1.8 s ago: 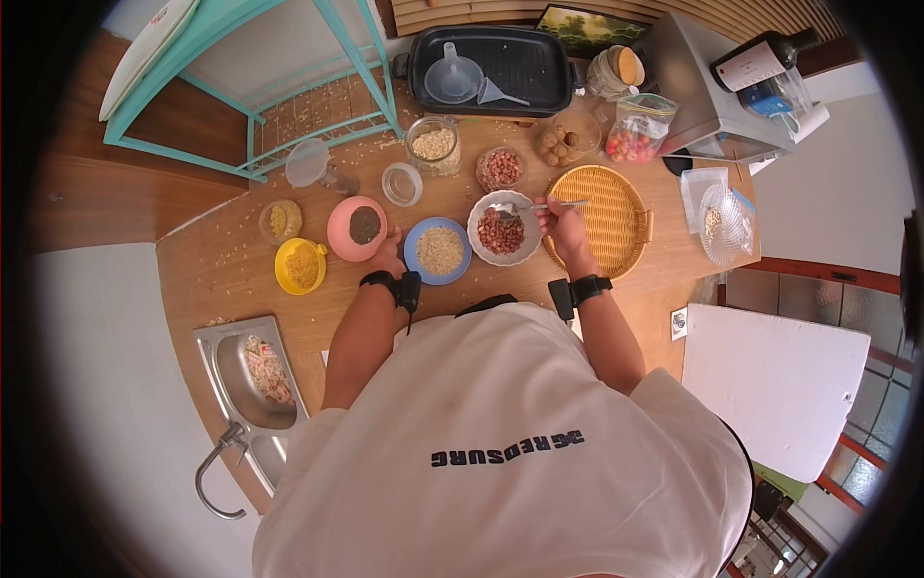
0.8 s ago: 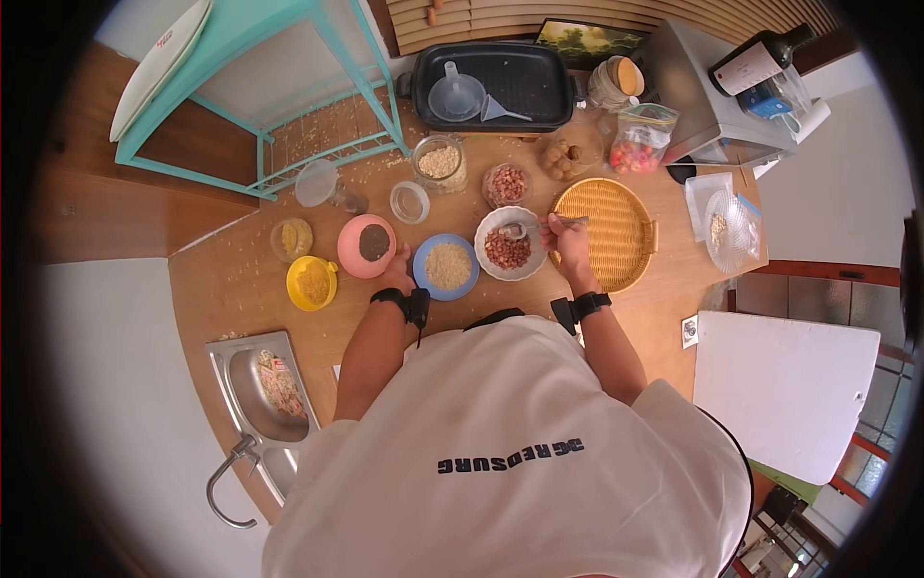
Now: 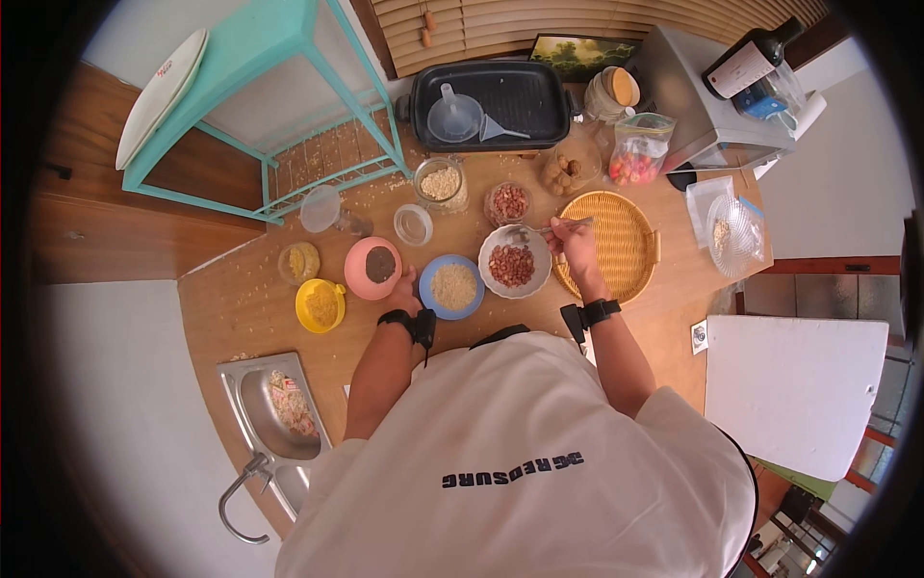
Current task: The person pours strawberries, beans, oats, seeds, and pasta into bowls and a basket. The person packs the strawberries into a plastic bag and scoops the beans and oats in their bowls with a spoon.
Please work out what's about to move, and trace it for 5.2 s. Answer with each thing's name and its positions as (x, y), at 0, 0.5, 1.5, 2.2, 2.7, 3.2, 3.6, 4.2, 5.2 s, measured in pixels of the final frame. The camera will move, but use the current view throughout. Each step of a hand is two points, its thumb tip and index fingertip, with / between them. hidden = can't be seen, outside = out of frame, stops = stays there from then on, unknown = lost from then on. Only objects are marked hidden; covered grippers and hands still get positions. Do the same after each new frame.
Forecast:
metal spoon: (543, 230) (540, 243) (543, 246) (548, 243) (549, 205) (550, 204) (546, 230) (548, 241) (543, 243)
right hand: (554, 218)/(545, 225) (553, 231)/(542, 239) (545, 239)/(542, 246) (566, 230)/(554, 237) (569, 199)/(556, 202) (569, 197)/(555, 198) (555, 218)/(548, 225) (567, 229)/(554, 236) (554, 232)/(545, 238)

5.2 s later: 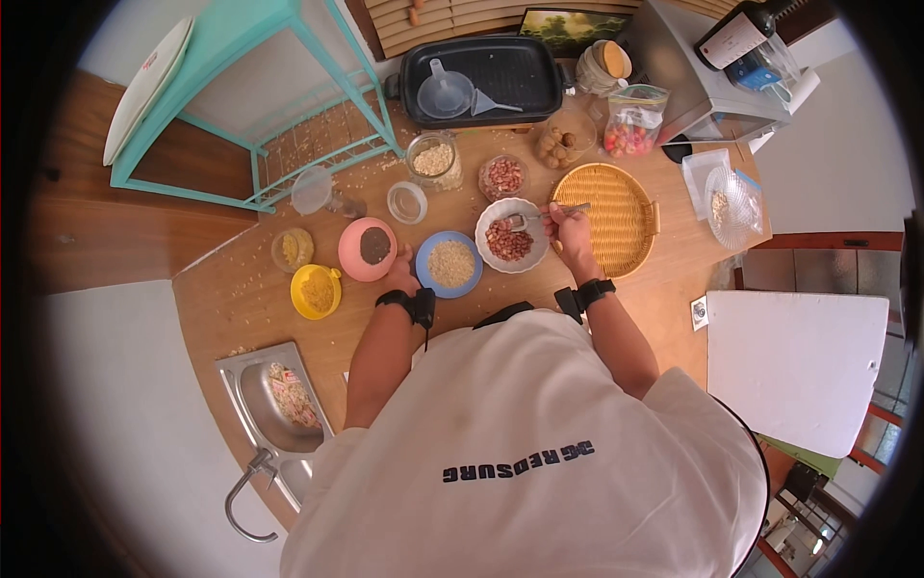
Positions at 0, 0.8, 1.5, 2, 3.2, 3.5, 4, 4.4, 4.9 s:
metal spoon: (540, 215) (548, 210) (543, 190) (545, 205) (544, 216) (542, 220) (545, 218) (550, 205) (548, 199)
right hand: (551, 204)/(542, 210) (566, 198)/(554, 204) (559, 175)/(548, 185) (555, 191)/(546, 203) (547, 204)/(545, 215) (542, 213)/(539, 222) (548, 205)/(542, 216) (567, 192)/(556, 199) (561, 185)/(552, 194)

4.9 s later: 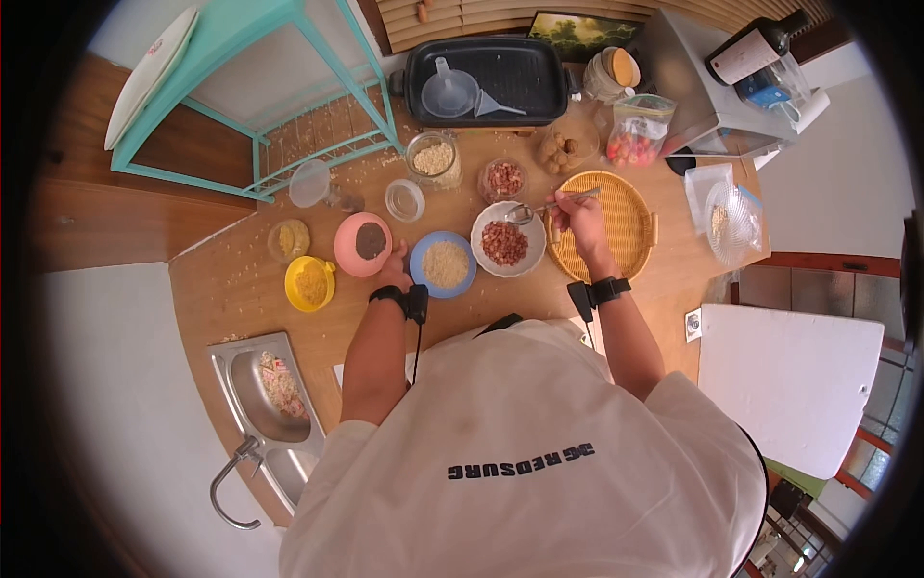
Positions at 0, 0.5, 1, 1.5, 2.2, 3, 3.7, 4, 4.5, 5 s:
metal spoon: (546, 205) (539, 230) (547, 223) (551, 211) (541, 227) (544, 201) (540, 225) stops
right hand: (560, 192)/(550, 200) (543, 224)/(536, 231) (563, 210)/(551, 217) (562, 201)/(553, 207) (555, 217)/(546, 221) (562, 196)/(551, 198) (549, 216)/(540, 219) (557, 218)/(545, 220) stops

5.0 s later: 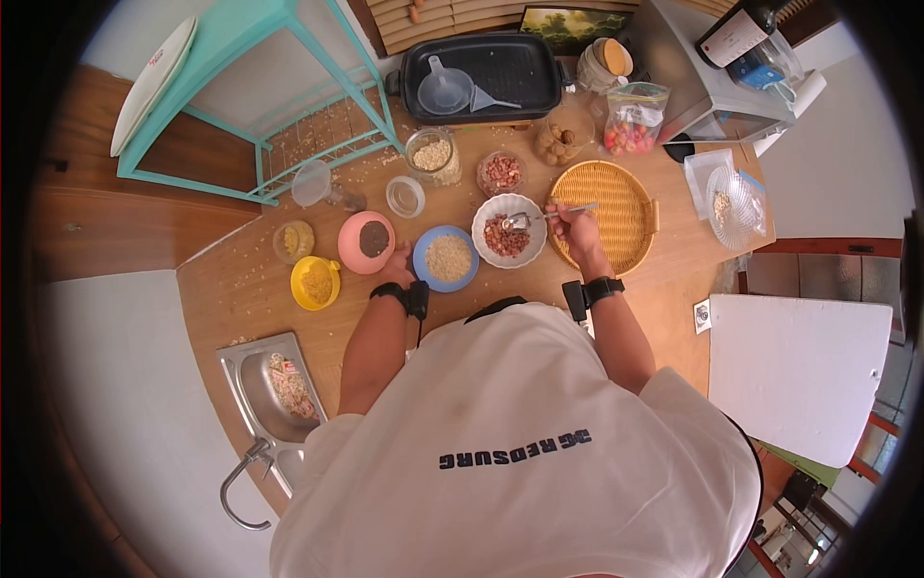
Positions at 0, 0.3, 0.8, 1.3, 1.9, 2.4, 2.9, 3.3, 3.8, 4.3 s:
metal spoon: (544, 215) (545, 209) (544, 211) (543, 218) (544, 196) (541, 215) (541, 215) (535, 216) (536, 216) (538, 196)
right hand: (560, 205)/(549, 208) (562, 198)/(550, 201) (548, 203)/(542, 210) (559, 207)/(545, 212) (555, 187)/(545, 192) (549, 205)/(539, 210) (556, 204)/(544, 209) (544, 207)/(534, 210) (547, 205)/(535, 210) (556, 184)/(544, 189)

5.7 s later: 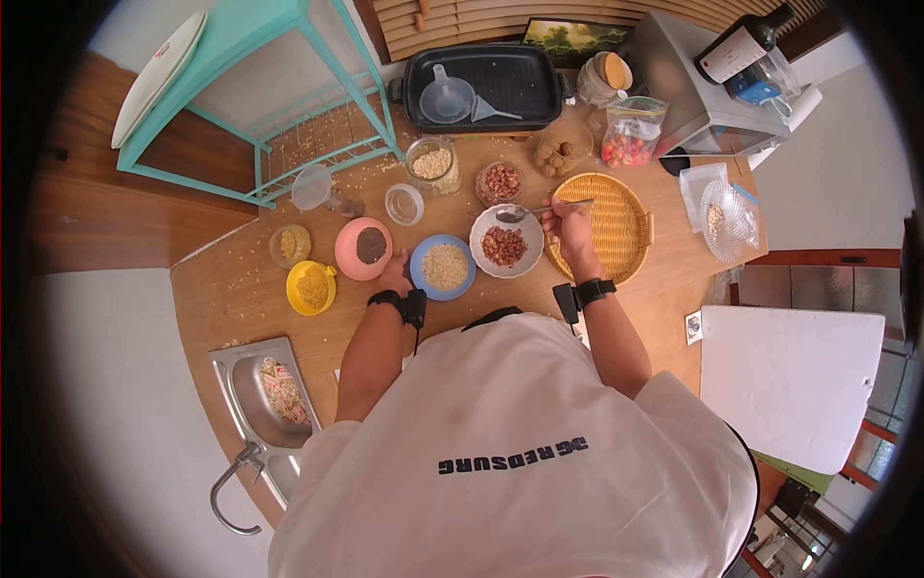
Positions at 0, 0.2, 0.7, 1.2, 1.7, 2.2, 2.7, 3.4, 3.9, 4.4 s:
metal spoon: (539, 210) (536, 218) (537, 227) (539, 222) (541, 221) (529, 222) (525, 226) (527, 232) (536, 209) (533, 227)
right hand: (555, 197)/(545, 204) (543, 212)/(537, 218) (550, 214)/(540, 221) (554, 208)/(543, 215) (558, 210)/(547, 216) (538, 213)/(529, 216) (531, 217)/(523, 222) (538, 218)/(527, 226) (558, 198)/(544, 203) (542, 217)/(532, 222)

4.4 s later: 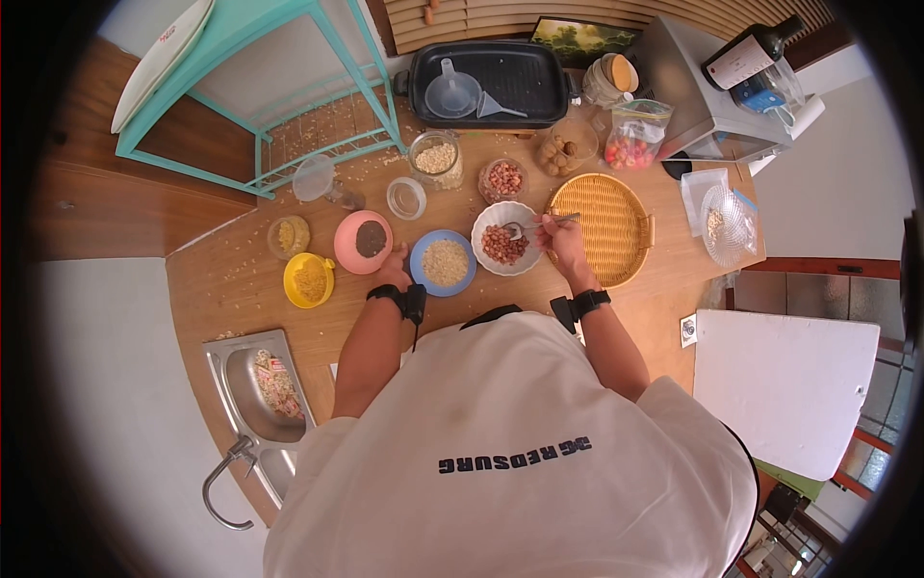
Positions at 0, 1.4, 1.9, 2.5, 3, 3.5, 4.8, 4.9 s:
metal spoon: (536, 225) (543, 207) (536, 224) (543, 206) (533, 224) (537, 224) (540, 217) (544, 203)
right hand: (545, 215)/(535, 220) (562, 196)/(550, 201) (545, 214)/(535, 218) (564, 199)/(550, 203) (538, 218)/(529, 222) (554, 212)/(542, 218) (557, 208)/(544, 210) (562, 199)/(549, 199)

